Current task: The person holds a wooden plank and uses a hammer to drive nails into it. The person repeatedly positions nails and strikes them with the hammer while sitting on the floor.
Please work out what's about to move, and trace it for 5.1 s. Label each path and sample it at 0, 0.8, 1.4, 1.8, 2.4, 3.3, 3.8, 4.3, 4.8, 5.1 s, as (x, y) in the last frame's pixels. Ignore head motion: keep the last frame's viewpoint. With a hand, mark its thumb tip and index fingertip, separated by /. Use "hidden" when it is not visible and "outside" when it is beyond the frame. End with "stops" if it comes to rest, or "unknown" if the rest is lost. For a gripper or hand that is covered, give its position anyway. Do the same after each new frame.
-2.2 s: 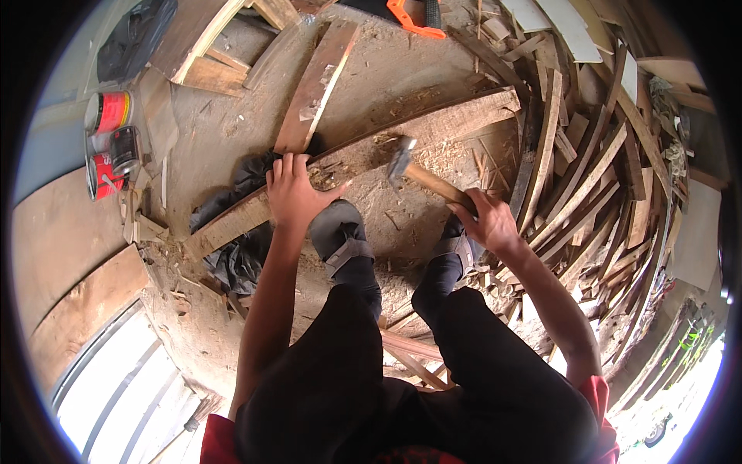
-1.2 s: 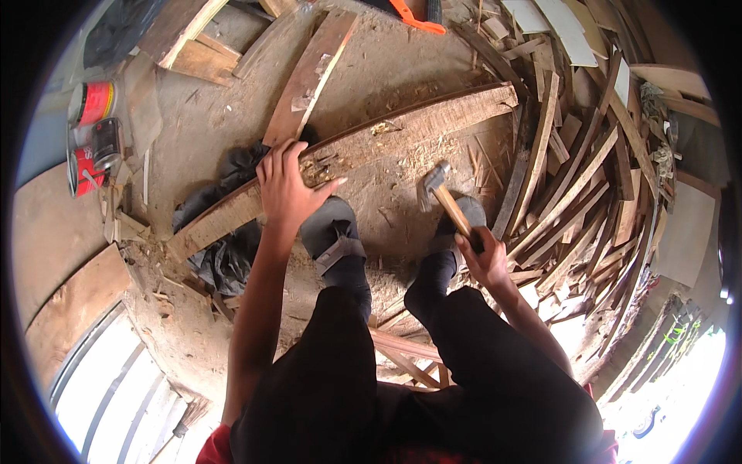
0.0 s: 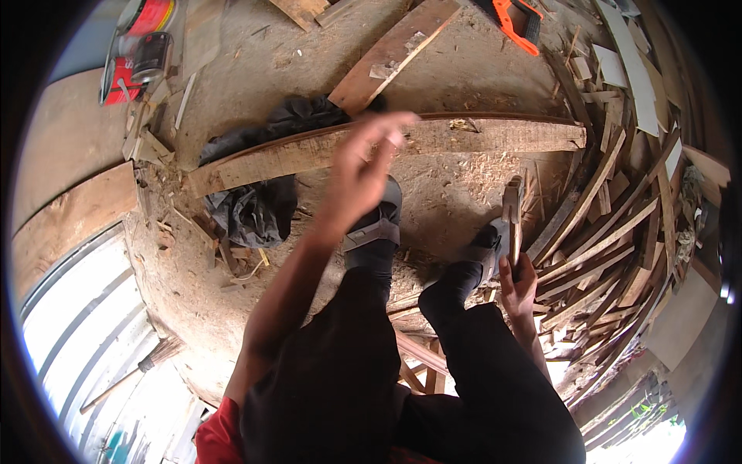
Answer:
claw hammer with wooden handle: (514, 223) (481, 128) (412, 94) (456, 105) (503, 159) (499, 174) (477, 165) (413, 84) (396, 82) (394, 68)
left hand: (405, 146)/(410, 130) (385, 119)/(382, 109) (392, 129)/(386, 125) (388, 111)/(387, 102) (377, 105)/(381, 101) (375, 127)/(375, 118) (387, 122)/(377, 119) (392, 121)/(380, 119) stops
right hand: (502, 257)/(508, 264) (507, 179)/(520, 192) (456, 127)/(479, 144) (491, 138)/(504, 157) (523, 201)/(511, 211) (517, 225)/(510, 229) (500, 211)/(504, 225) (457, 126)/(437, 78) (442, 119)/(414, 77) (444, 109)/(415, 69)

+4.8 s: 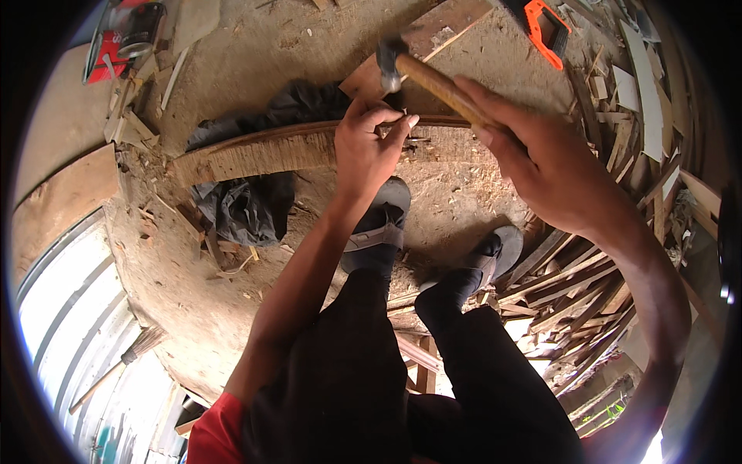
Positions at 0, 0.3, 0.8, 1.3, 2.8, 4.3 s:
claw hammer with wooden handle: (438, 86) (439, 71) (433, 83) (444, 92) (477, 145) (495, 168)
left hand: (413, 121)/(400, 117) (415, 122)/(402, 121) (417, 125)/(405, 122) (356, 104)/(352, 102) (362, 108)/(352, 110) (364, 111)/(361, 113)
right hand: (483, 137)/(458, 84) (489, 128)/(461, 75) (485, 132)/(457, 79) (496, 135)/(472, 86) (499, 197)/(496, 147) (491, 213)/(495, 215)

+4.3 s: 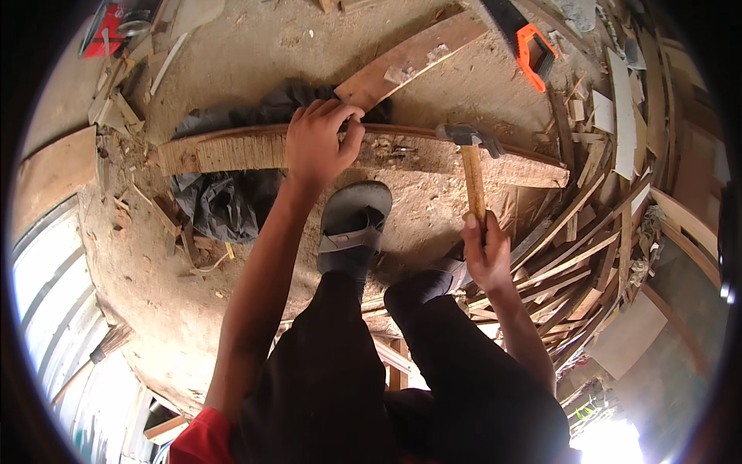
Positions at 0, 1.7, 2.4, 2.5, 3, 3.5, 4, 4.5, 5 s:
claw hammer with wooden handle: (473, 179) (424, 170) (432, 172) (432, 173) (412, 166) (414, 180) (427, 181) (546, 158) (517, 198)
long rough wooden plank: (371, 148) (352, 146) (366, 146) (367, 146) (372, 149) (395, 150) stops
left hand: (356, 115)/(352, 117) (304, 99)/(298, 110) (297, 96)/(290, 108) (297, 96)/(289, 109) (299, 91)/(289, 109) (381, 132)/(379, 132) (381, 111)/(398, 124) (396, 110)/(387, 103) (394, 109)/(388, 105)
right hand: (468, 220)/(471, 222) (468, 199)/(490, 197) (463, 193)/(478, 180) (463, 191)/(476, 178) (484, 211)/(440, 172) (478, 228)/(445, 190) (479, 214)/(485, 201) (521, 204)/(512, 218) (508, 250)/(507, 254)

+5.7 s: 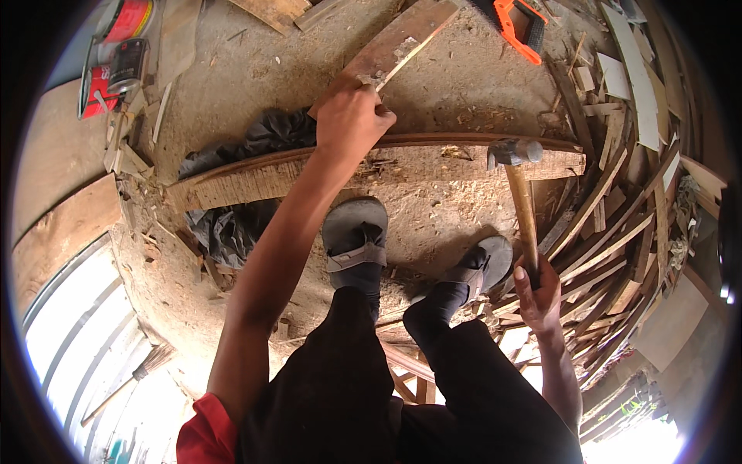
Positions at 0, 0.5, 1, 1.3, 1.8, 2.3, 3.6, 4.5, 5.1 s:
claw hammer with wooden handle: (522, 206) (519, 208) (519, 206) (517, 208) (513, 186) (542, 224) (537, 101) (442, 112) (447, 108)
left hand: (386, 113)/(372, 107) (359, 97)/(360, 88) (402, 125)/(405, 112) (403, 124)/(407, 109) (407, 114)/(406, 102) (380, 110)/(378, 100) (388, 145)/(383, 134) (387, 148)/(380, 139) (387, 148)/(380, 140)
right hand: (514, 267)/(520, 269) (511, 269)/(518, 271) (509, 270)/(517, 271) (509, 272)/(516, 272) (498, 250)/(501, 256) (535, 282)/(505, 287) (549, 227)/(543, 212) (500, 209)/(505, 148) (501, 202)/(504, 141)

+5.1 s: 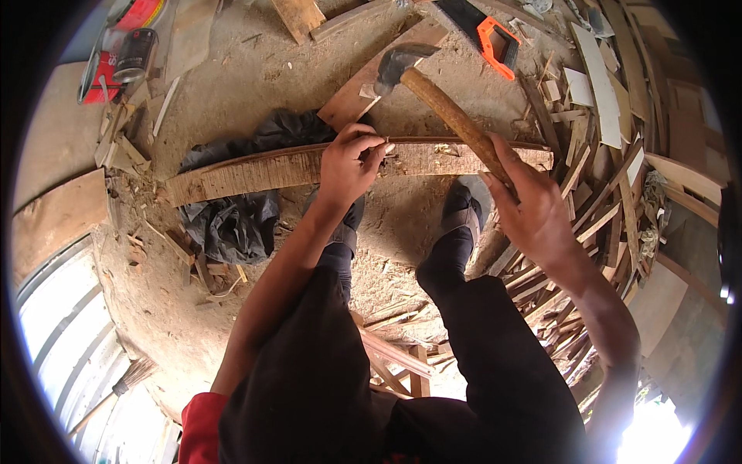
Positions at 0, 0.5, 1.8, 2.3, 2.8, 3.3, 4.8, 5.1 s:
claw hammer with wooden handle: (446, 110) (439, 135) (441, 114) (426, 163) (425, 158) (426, 179) (468, 191) (469, 191)
left hand: (387, 148)/(381, 141) (389, 145)/(379, 143) (392, 139)/(377, 138) (384, 138)/(374, 136) (384, 141)/(375, 141) (352, 124)/(344, 128) (377, 118)/(381, 94) (384, 129)/(384, 119)
right hand: (489, 182)/(490, 135) (483, 188)/(484, 144) (480, 176)/(485, 136) (445, 212)/(454, 182) (441, 210)/(454, 187) (438, 218)/(447, 198) (469, 239)/(478, 223) (468, 240)/(476, 225)

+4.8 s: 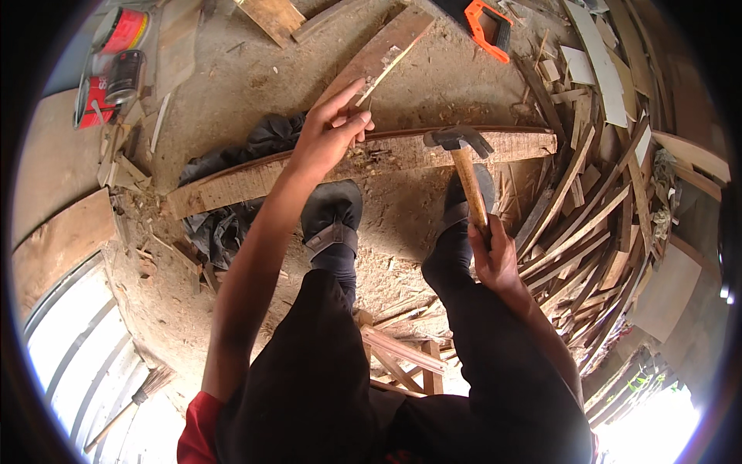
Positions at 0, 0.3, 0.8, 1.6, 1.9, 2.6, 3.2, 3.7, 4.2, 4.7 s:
claw hammer with wooden handle: (468, 181) (469, 182) (465, 184) (444, 148) (429, 138) (422, 123) (412, 111) (423, 99) (424, 96) (425, 105)
left hand: (366, 113)/(369, 88) (375, 124)/(375, 113) (375, 130)/(366, 118) (382, 133)/(371, 113) (387, 135)/(375, 126) (385, 135)/(374, 133) stops
right hand: (472, 232)/(481, 215) (472, 233)/(479, 216) (468, 234)/(477, 215) (461, 208)/(471, 187) (452, 197)/(461, 181) (457, 168)/(467, 168) (455, 152)/(465, 152) (464, 143)/(477, 151) (464, 139)/(482, 153) (464, 151)/(477, 158)

